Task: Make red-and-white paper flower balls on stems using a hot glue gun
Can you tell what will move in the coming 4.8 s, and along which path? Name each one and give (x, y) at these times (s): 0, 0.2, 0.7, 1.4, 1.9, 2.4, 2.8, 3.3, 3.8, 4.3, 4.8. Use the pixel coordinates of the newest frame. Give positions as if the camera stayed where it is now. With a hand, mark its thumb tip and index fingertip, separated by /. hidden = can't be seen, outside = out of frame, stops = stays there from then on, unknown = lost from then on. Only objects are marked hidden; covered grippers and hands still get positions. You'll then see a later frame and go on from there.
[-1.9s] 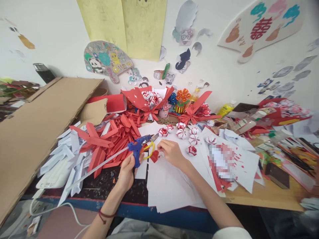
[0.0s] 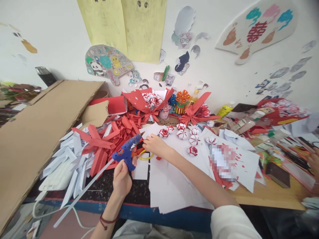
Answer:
blue hot glue gun: (126, 152) (125, 152) (125, 151) (127, 151) (128, 151) (125, 152) (132, 152) (136, 154) (126, 162) (129, 161) (133, 166)
yellow and red handled scissors: (145, 152) (143, 149) (148, 140) (150, 139) stops
small folded red paper piece: (159, 158) (159, 158) (159, 158) (163, 156) (163, 157) (148, 160) stops
red-and-white paper flower ball: (163, 133) (163, 133) (163, 133) (163, 133) (163, 133) (163, 133) (163, 133) (163, 133) (164, 135) (163, 148) (161, 149)
left hand: (128, 161)/(131, 167) (127, 161)/(130, 167) (128, 160)/(131, 164) (129, 162)/(133, 166) (129, 162)/(133, 165) (128, 163)/(130, 166) (133, 163)/(134, 170) (136, 166)/(135, 173) (128, 171)/(126, 181) (128, 170)/(130, 182) (128, 176)/(134, 183)
right hand: (147, 146)/(147, 148) (144, 145)/(145, 146) (150, 138)/(149, 140) (170, 149)/(169, 149) (170, 149)/(169, 150) (157, 149)/(154, 149) (170, 161)/(168, 157) (167, 140)/(167, 130) (164, 142)/(164, 126) (164, 158)/(163, 140) (161, 161)/(161, 141)

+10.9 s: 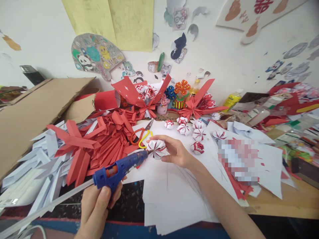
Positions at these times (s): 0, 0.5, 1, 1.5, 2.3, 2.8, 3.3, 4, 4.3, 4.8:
blue hot glue gun: (116, 173) (115, 170) (114, 173) (109, 176) (127, 179) (134, 172) (130, 176) stops
red-and-white paper flower ball: (157, 149) (156, 149) (157, 148) (161, 138) (164, 136) (167, 132) (178, 126) stops
left hand: (108, 183)/(122, 178) (105, 180)/(113, 192) (107, 185)/(119, 190) (103, 188)/(110, 180) (115, 180)/(124, 168) (127, 173)/(133, 162) (165, 170)/(167, 172) (177, 163)/(174, 167) (178, 164)/(176, 168) (182, 168)/(177, 172)
right hand: (160, 162)/(152, 138) (159, 163)/(152, 139) (160, 161)/(153, 137) (160, 148)/(159, 128) (164, 143)/(163, 126) (167, 140)/(167, 122) (179, 129)/(178, 116) (182, 129)/(180, 115) stops

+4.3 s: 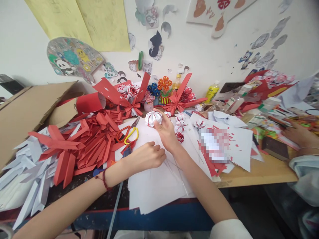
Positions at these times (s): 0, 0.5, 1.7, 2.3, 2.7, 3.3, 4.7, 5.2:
red-and-white paper flower ball: (153, 119) (153, 119) (149, 123) (151, 124) (152, 123) (154, 122) (157, 127) (156, 128)
left hand: (159, 155)/(158, 158) (160, 157)/(155, 160) (127, 109)/(131, 112) (131, 113)/(139, 116) (135, 114)/(139, 115) (135, 116)/(139, 120) (143, 116)/(148, 123) (142, 115)/(146, 122)
right hand: (153, 122)/(155, 110) (153, 122)/(155, 111) (142, 132)/(154, 118) (141, 133)/(154, 118) (143, 131)/(156, 117) (145, 129)/(158, 116) (148, 127)/(161, 114) (146, 129)/(153, 118)

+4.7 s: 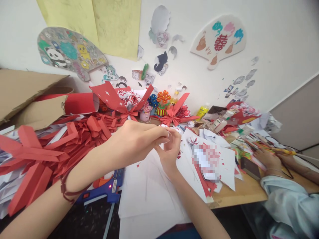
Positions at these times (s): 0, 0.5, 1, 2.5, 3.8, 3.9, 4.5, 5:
red-and-white paper flower ball: (163, 143) (160, 143) (158, 140) (154, 136) (154, 137) (154, 137) (162, 138) (162, 138)
left hand: (158, 134)/(163, 141) (157, 132)/(159, 139) (159, 130)/(159, 134) (156, 115)/(150, 125) (157, 114)/(152, 124) (158, 114)/(151, 124) (149, 103)/(149, 111) (138, 99)/(138, 104)
right hand: (153, 142)/(168, 130) (149, 143)/(157, 132) (149, 143)/(157, 132) (148, 141)/(155, 130) (148, 141)/(154, 131) (148, 141)/(154, 131) (156, 139)/(163, 132) (159, 140)/(164, 130)

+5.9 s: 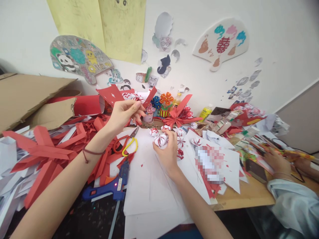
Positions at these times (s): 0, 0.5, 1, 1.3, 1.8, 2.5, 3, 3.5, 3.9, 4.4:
red-and-white paper flower ball: (161, 140) (141, 144) (138, 145) (145, 146) (146, 147) (146, 148) (145, 150) (147, 151) (141, 142) (143, 138)
thin clear stem: hidden (145, 130) (143, 133) (146, 135) (147, 136) (148, 137) (147, 138) (149, 139) (143, 128) hidden
left hand: (144, 102)/(144, 110) (152, 113)/(148, 123) (151, 116)/(145, 126) (153, 116)/(146, 127) (153, 117)/(148, 128) (153, 118)/(150, 128) (155, 118)/(148, 130) (153, 125)/(151, 128) (146, 117)/(145, 120) (150, 120)/(148, 124)
right hand: (156, 143)/(162, 132) (146, 129)/(147, 126) (145, 129)/(145, 129) (148, 129)/(147, 130) (150, 131)/(150, 131) (150, 132)/(149, 133) (150, 132)/(149, 133) (151, 131)/(150, 131) (138, 155)/(139, 130) (136, 143)/(140, 132)

